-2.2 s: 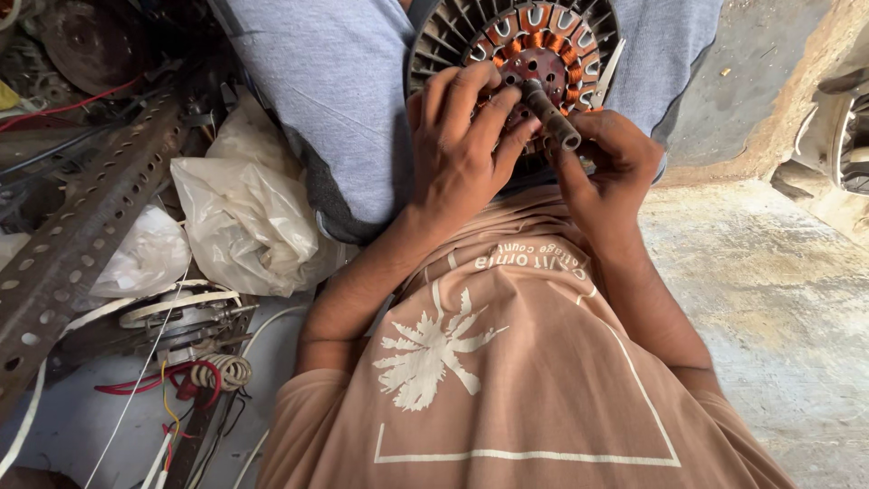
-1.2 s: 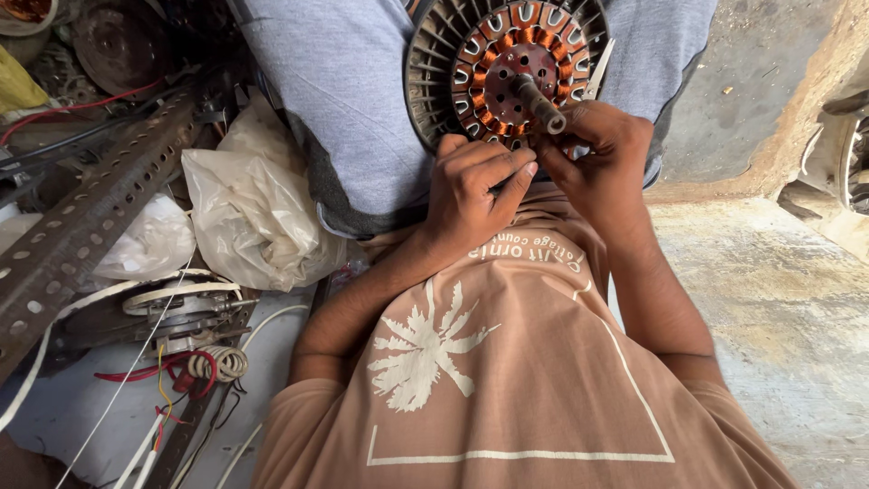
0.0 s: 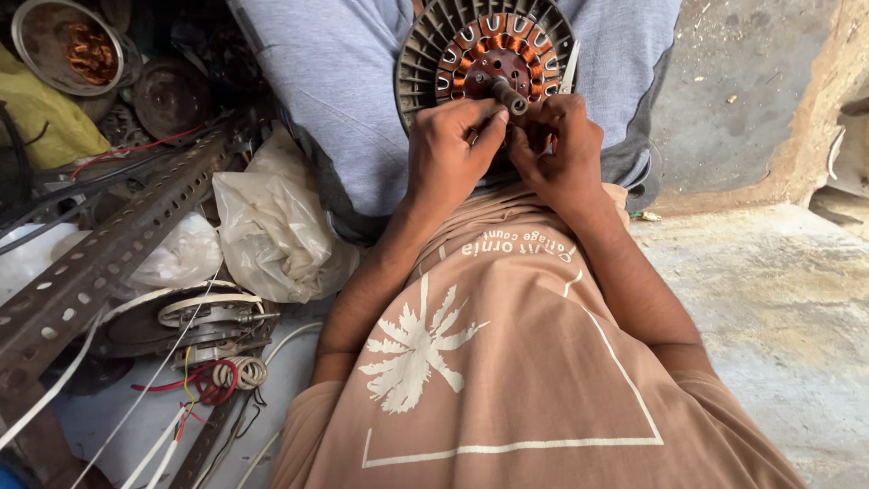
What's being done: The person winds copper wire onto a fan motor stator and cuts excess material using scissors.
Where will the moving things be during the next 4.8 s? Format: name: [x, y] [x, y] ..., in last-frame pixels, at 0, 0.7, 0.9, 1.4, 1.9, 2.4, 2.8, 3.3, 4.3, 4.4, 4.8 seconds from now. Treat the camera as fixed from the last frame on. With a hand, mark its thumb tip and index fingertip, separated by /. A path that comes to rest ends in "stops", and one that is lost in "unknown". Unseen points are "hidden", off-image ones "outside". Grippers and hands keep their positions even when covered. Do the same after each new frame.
copper-wound stator with white slot insulation: [498, 77] [498, 71] [493, 70] [487, 74] [489, 74] [484, 87] [490, 96] [498, 100] [486, 106] [489, 110] [488, 118]
left hand: [503, 112]/[502, 105] [504, 114]/[502, 100] [501, 114]/[502, 97] [495, 114]/[493, 100] [483, 107]/[480, 98] [471, 111]/[471, 101] [474, 116]/[475, 107] [473, 118]/[469, 112] [449, 120]/[445, 114] [468, 126]/[460, 94] [499, 105]/[501, 81]
right hand: [518, 128]/[548, 112] [510, 131]/[522, 126] [507, 137]/[508, 120] [507, 142]/[509, 121] [513, 153]/[502, 122] [500, 169]/[496, 129] [502, 174]/[500, 134] [506, 123]/[516, 92] [542, 120]/[544, 97] [548, 117]/[551, 96] [588, 111]/[600, 82]

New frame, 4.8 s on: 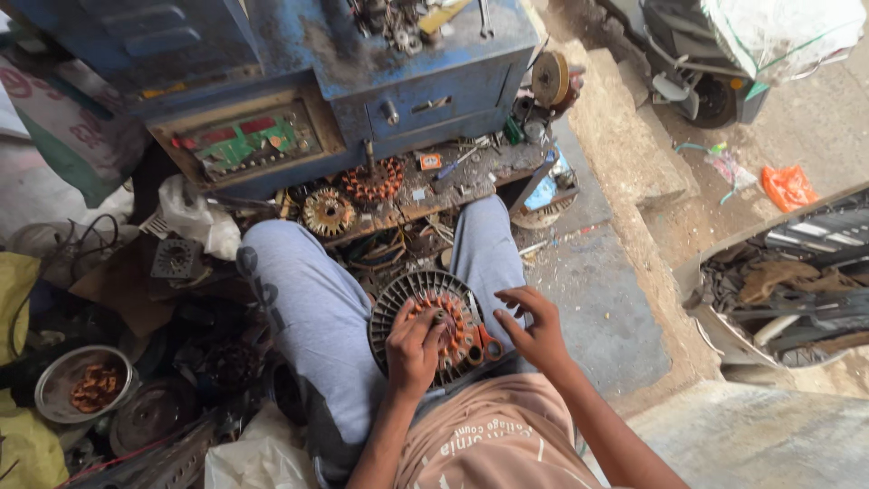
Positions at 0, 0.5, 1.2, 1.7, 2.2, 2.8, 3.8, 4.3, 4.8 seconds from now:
copper-wound stator with white slot insulation: [436, 330] [425, 338] [417, 332] [414, 328] [410, 321] [329, 38] [329, 31] hidden hidden
orange-handled scissors: [482, 336] [482, 336] [482, 336] [477, 335] [501, 246] [465, 174] [450, 148] stops
left hand: [440, 320]/[438, 307] [400, 307]/[414, 306] [447, 351]/[405, 307] [448, 350]/[395, 310] [444, 350]/[399, 303] [364, 63]/outside [353, 68]/outside [347, 325]/[329, 304] [315, 288]/[285, 262]
right hand: [497, 311]/[496, 294] [451, 308]/[435, 310] [476, 337]/[484, 299] [471, 369]/[475, 327] [504, 269]/[509, 246] [462, 184]/[471, 159] [470, 208]/[481, 185] [518, 266]/[515, 258] [473, 258]/[463, 243]

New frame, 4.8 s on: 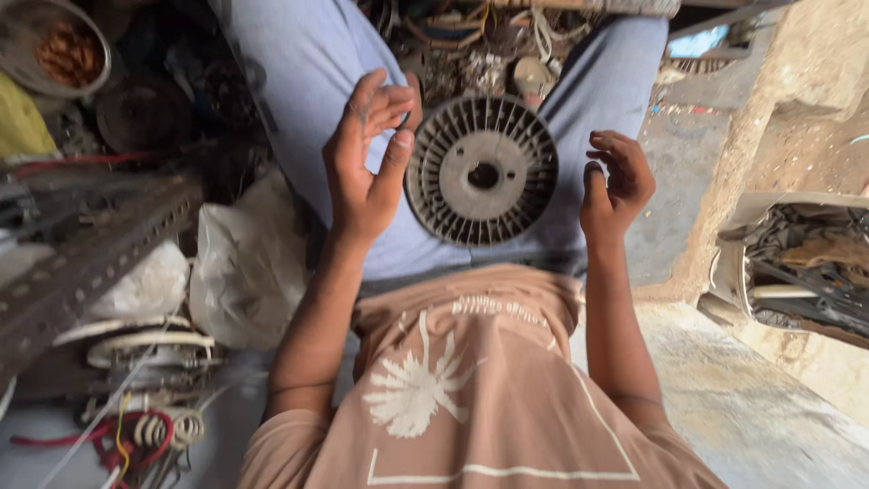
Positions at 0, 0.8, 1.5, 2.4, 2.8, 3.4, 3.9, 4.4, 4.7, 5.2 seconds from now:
copper-wound stator with steel shaft: hidden outside [521, 164] [505, 172] [477, 176] [268, 304] stops
large crumpled white plastic bag: [251, 265] [251, 265] [251, 265] [251, 265] [251, 265] [266, 333] [180, 222] [260, 198] [252, 203] [298, 168]
left hand: [408, 127]/[381, 70] outside [524, 185]/[523, 139] [504, 123]/[498, 92] [436, 162]/[408, 124] outside [204, 315]/[1, 259] [223, 233]/[132, 201] [174, 210]/[132, 159] [298, 200]/[224, 139]
right hand: [597, 164]/[599, 140] outside [495, 121]/[520, 143] [557, 165]/[534, 147] [548, 160]/[516, 138] [256, 341]/[181, 325] [138, 183]/[114, 168] [207, 155]/[229, 107] [196, 272]/[200, 185] [262, 160]/[237, 139]

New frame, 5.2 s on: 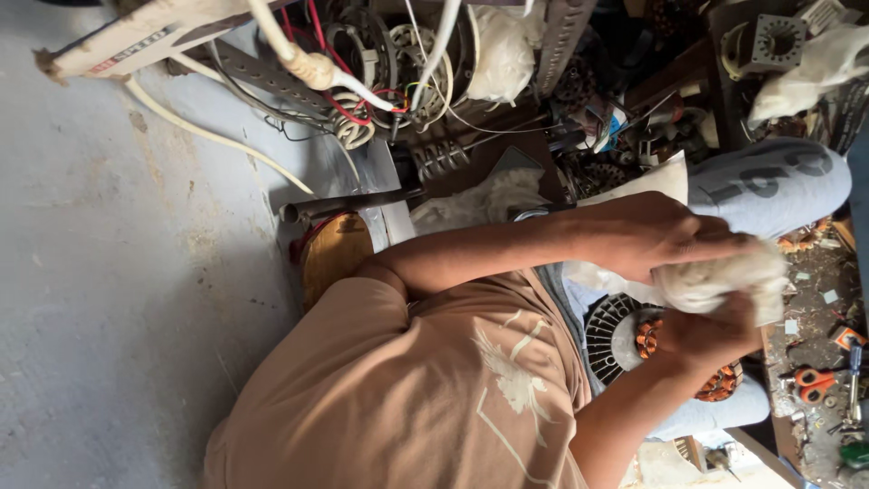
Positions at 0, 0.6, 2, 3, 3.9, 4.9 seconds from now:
large crumpled white plastic bag: [679, 258] [661, 254] [479, 6] [384, 100] stops
small clear plastic bag with rolled rim: [475, 201] [475, 201] [475, 201] [475, 201] [552, 206] [543, 216]
left hand: [669, 280]/[752, 246] [658, 251]/[683, 172] [651, 172]/[685, 183] [647, 204]/[691, 235] [557, 200]/[535, 180] [536, 201]/[542, 191]
right hand: [745, 286]/[745, 248] [706, 268]/[783, 264] outside [498, 182]/[498, 185] [588, 179]/[585, 166] [543, 202]/[547, 202]

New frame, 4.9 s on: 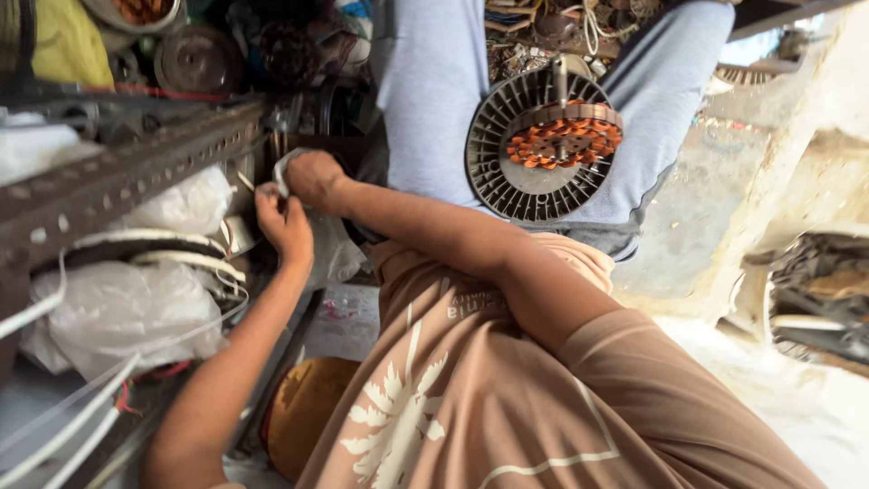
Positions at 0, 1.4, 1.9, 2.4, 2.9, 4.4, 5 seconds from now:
small clear plastic bag with rolled rim: [301, 204] [295, 205] [303, 174] [386, 168] stops
small white insulation piece: hidden hidden hidden [582, 215] [559, 226] hidden [567, 193]
left hand: [291, 200]/[281, 190] [283, 190]/[276, 177] [306, 191]/[273, 171] [514, 207]/[515, 194] [558, 231]/[550, 226] [536, 206]/[534, 209] [563, 190]/[560, 190]
right hand: [298, 191]/[302, 186] [281, 188]/[269, 167] [534, 196]/[529, 187] [551, 200]/[556, 195] [544, 230]/[579, 202] unknown

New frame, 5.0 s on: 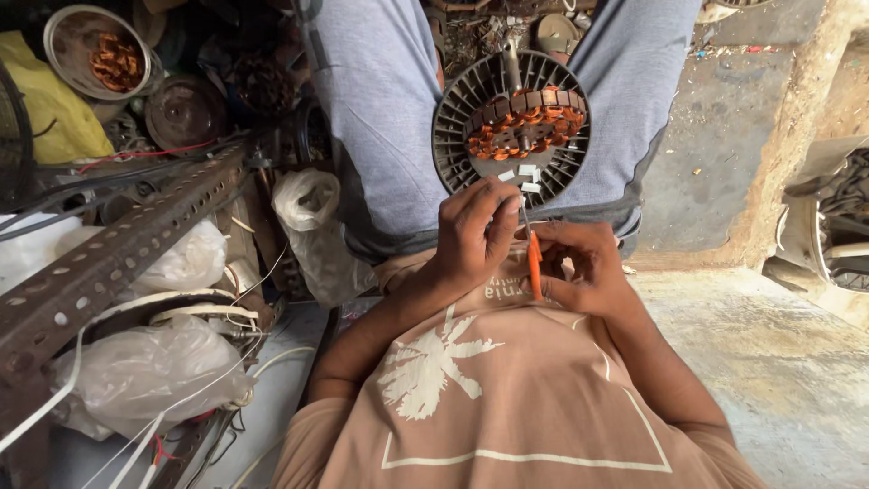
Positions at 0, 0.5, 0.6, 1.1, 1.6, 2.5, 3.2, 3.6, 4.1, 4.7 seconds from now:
orange-handled scissors: [532, 251] [537, 251] [536, 251] [559, 182] [575, 186] [541, 260] [554, 259] [583, 226] [536, 182] [559, 177]
small white insulation piece: hidden hidden hidden [515, 202] [530, 205] [523, 219] [523, 215] [501, 219] hidden hidden
left hand: [515, 197]/[514, 197] [521, 200]/[517, 201] [519, 200]/[516, 202] [470, 184]/[463, 174] [528, 214]/[519, 194] [521, 218]/[517, 215] [528, 220]/[519, 224] [500, 212]/[496, 212] [473, 196]/[471, 185] [520, 199]/[516, 187]
right hand: [538, 282]/[528, 234] [538, 280]/[528, 232] [536, 276]/[530, 238] [555, 194]/[563, 171] [550, 195]/[567, 174] [544, 293]/[532, 247] [569, 288]/[549, 245] [565, 238]/[565, 220] [531, 184]/[542, 167] [533, 188]/[547, 166]

